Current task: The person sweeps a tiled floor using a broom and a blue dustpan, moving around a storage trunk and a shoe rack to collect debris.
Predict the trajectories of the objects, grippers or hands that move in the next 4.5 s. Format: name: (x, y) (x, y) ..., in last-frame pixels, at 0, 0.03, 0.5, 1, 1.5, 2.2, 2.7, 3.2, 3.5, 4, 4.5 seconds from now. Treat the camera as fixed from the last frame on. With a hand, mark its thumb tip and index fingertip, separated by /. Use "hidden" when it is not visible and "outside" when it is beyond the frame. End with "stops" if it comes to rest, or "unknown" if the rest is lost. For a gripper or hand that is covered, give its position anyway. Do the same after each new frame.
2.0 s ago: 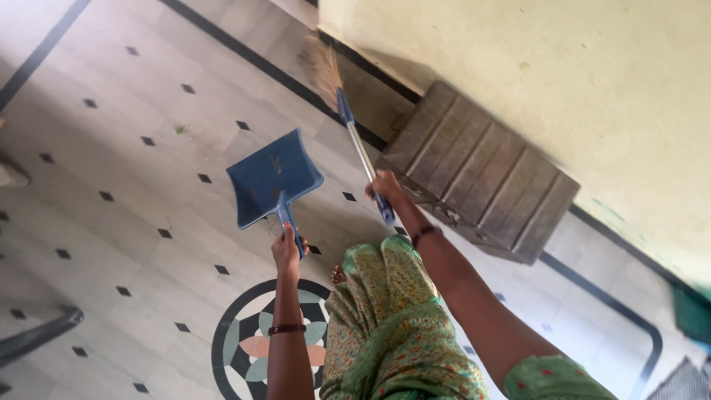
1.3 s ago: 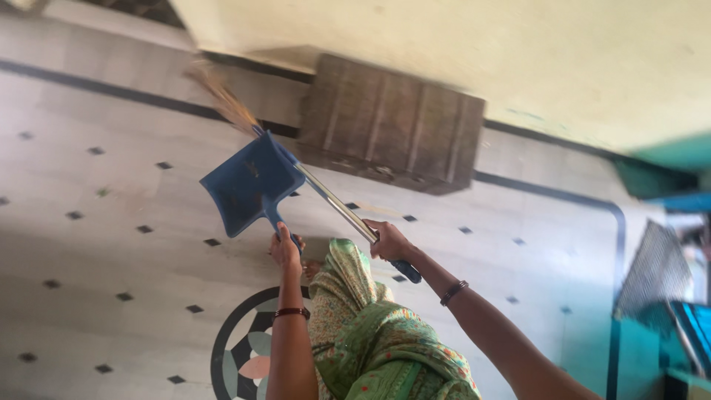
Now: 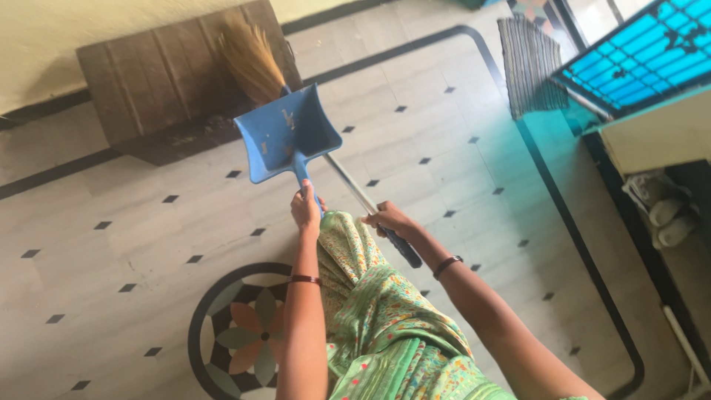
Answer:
blue plastic dustpan: (290, 139) (295, 140) (372, 153) (424, 173) (476, 174) (519, 171) (525, 148) (517, 117) (524, 104) (524, 103) (542, 87)
grass broom with metal and blue handle: (317, 144) (322, 147) (449, 149) (569, 217) (479, 208) (585, 218) (615, 173) (532, 165) (527, 137) (547, 118) (569, 92)
left hand: (304, 180)/(316, 196) (309, 182)/(321, 197) (390, 199)/(383, 208) (438, 227)/(426, 225) (485, 228)/(470, 222) (523, 225)/(507, 220) (531, 197)/(519, 193) (530, 164)/(518, 162) (538, 154)/(525, 152) (543, 147)/(530, 148) (563, 132)/(551, 134)
right hand: (363, 220)/(372, 222) (367, 222)/(375, 225) (443, 245)/(447, 246) (541, 256)/(545, 258) (510, 278)/(507, 269) (568, 271)/(571, 270) (619, 263)/(618, 243) (548, 229)/(549, 220) (574, 203)/(561, 188) (571, 173)/(568, 167) (589, 154)/(582, 146)

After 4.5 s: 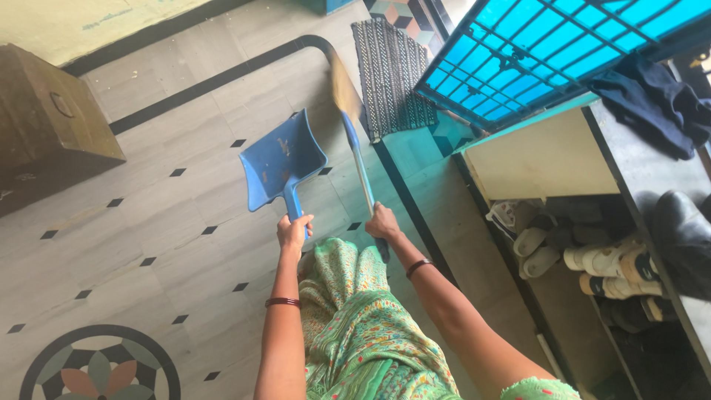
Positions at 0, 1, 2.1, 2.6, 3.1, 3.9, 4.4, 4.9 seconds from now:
blue plastic dustpan: (283, 163) (326, 133) (303, 146) (277, 160) (256, 144) (230, 104) (226, 87) (202, 83)
grass broom with metal and blue handle: (355, 148) (422, 137) (406, 127) (327, 163) (359, 122) (345, 89) (303, 49) (265, 47)
striped woven doormat: (392, 78) (394, 54) (401, 38) stops
left hand: (310, 216)/(304, 215) (346, 188)/(340, 186) (331, 203)/(324, 201) (309, 209)/(303, 208) (286, 190)/(283, 190) (261, 148)/(259, 152) (261, 131)/(259, 135) (246, 120)/(245, 127)
right hand: (376, 222)/(377, 209) (415, 195)/(418, 185) (393, 191)/(402, 183) (374, 217)/(371, 195) (368, 186)/(376, 171) (351, 161)/(359, 152) (348, 137)/(353, 113) (325, 86)/(323, 79)

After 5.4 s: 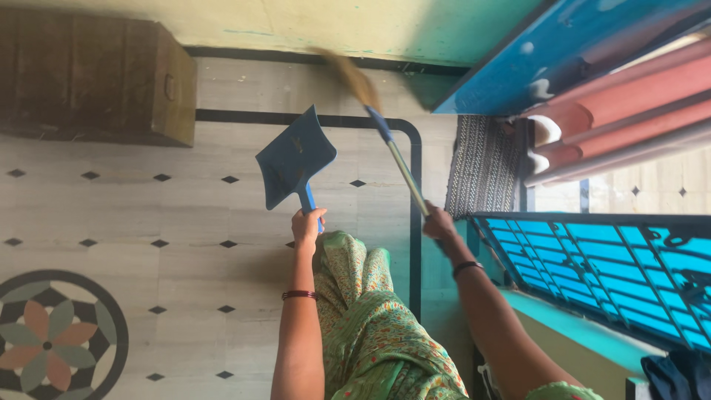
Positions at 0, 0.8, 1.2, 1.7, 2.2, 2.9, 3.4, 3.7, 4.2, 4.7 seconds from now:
blue plastic dustpan: (297, 162) (241, 162) (214, 156) (200, 162) (183, 178) (212, 246) (196, 288) (188, 314) (171, 347) (139, 370)
grass broom with metal and blue handle: (388, 137) (318, 122) (268, 103) (246, 131) (297, 123) (313, 182) (292, 245) (248, 278) (324, 290) (211, 321)
left hand: (322, 209)/(320, 212) (274, 205)/(274, 211) (246, 200)/(245, 205) (231, 199)/(230, 207) (222, 209)/(221, 217) (250, 279)/(248, 285) (235, 323)/(232, 329) (226, 351)/(222, 355) (210, 382)/(207, 385) outside
right hand: (424, 224)/(422, 199) (364, 193)/(361, 176) (376, 153)/(355, 129) (338, 141)/(317, 132) (354, 180)/(348, 175) (390, 271)/(383, 237) (328, 311)/(328, 296) (295, 320)/(297, 300) (323, 346)/(336, 339) (250, 367)/(259, 353)

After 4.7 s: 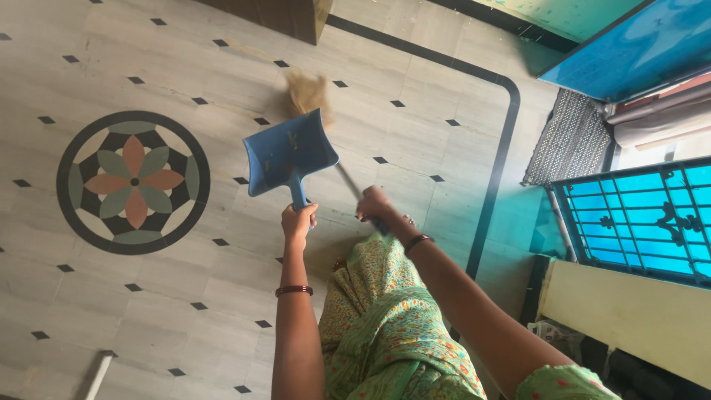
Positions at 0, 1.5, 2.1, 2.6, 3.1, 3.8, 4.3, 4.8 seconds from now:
blue plastic dustpan: (291, 157) (260, 139) (253, 119) (245, 176) (288, 204) (322, 203) (368, 189) (425, 227)
grass broom with metal and blue handle: (334, 161) (381, 142) (279, 67) (285, 132) (326, 130) (345, 137) (358, 118) (401, 183)
left hand: (315, 204)/(311, 208) (297, 184)/(293, 187) (302, 149)/(297, 154) (301, 186)/(301, 195) (344, 200)/(344, 207) (377, 189)/(377, 197) (414, 162)/(415, 169) (457, 188)/(458, 193)
right hand: (358, 214)/(363, 208) (372, 201)/(382, 195) (340, 137)/(336, 124) (333, 185)/(332, 177) (380, 185)/(375, 170) (400, 148)/(402, 146) (416, 122)/(418, 115) (461, 140)/(451, 130)

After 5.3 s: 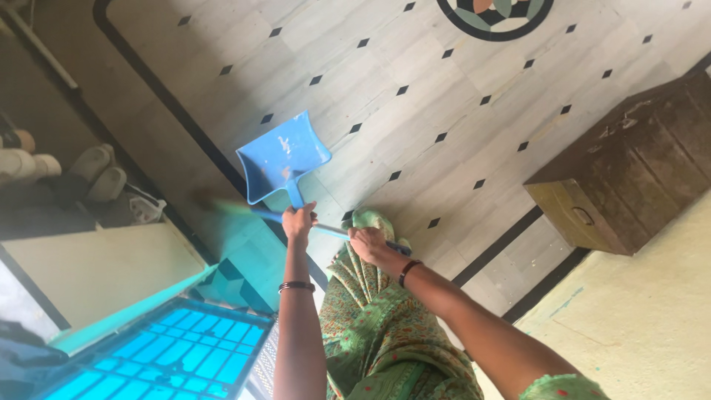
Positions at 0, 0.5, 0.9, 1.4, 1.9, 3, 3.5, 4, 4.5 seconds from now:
blue plastic dustpan: (284, 161) (281, 181) (300, 180) (349, 193) (352, 191) (230, 207) (210, 201) (179, 183) (165, 170)
grass broom with metal and blue handle: (283, 220) (379, 162) (329, 194) (421, 203) (403, 168) (265, 207) (262, 143) (229, 147) (215, 125)
left hand: (313, 204)/(309, 209) (311, 224)/(307, 229) (331, 225)/(327, 229) (373, 238)/(367, 240) (376, 236)/(369, 238) (279, 240)/(275, 244) (257, 229)/(256, 234) (233, 207)/(231, 213) (211, 199)/(211, 206)
right hand: (354, 236)/(359, 227) (412, 202)/(423, 213) (391, 236)/(403, 236) (481, 237)/(492, 237) (463, 229)/(474, 235) (346, 252)/(330, 222) (312, 187)/(313, 173) (304, 199)/(292, 166) (273, 165)/(275, 149)

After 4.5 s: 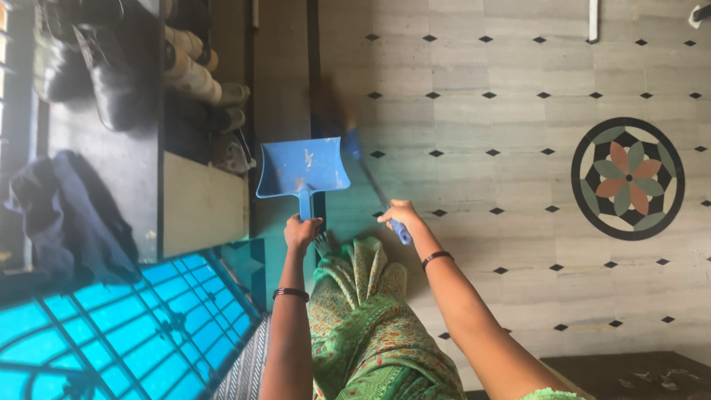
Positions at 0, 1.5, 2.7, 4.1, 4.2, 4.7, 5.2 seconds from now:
blue plastic dustpan: (303, 171) (324, 108) (394, 158) (316, 74) (310, 70) (306, 34) (306, 21)
grass broom with metal and blue handle: (359, 157) (371, 112) (394, 204) (403, 88) (415, 76) (315, 75) (391, 8)
left hand: (320, 218)/(314, 222) (335, 164)/(328, 163) (394, 209)/(387, 211) (326, 123)/(323, 128) (323, 119)/(319, 124) (323, 80)/(318, 86) (321, 61)/(318, 66)
right hand: (380, 221)/(387, 206) (374, 196)/(386, 173) (430, 275)/(426, 252) (406, 139)/(410, 139) (405, 128)/(411, 128) (342, 127)/(339, 105) (383, 64)/(389, 63)

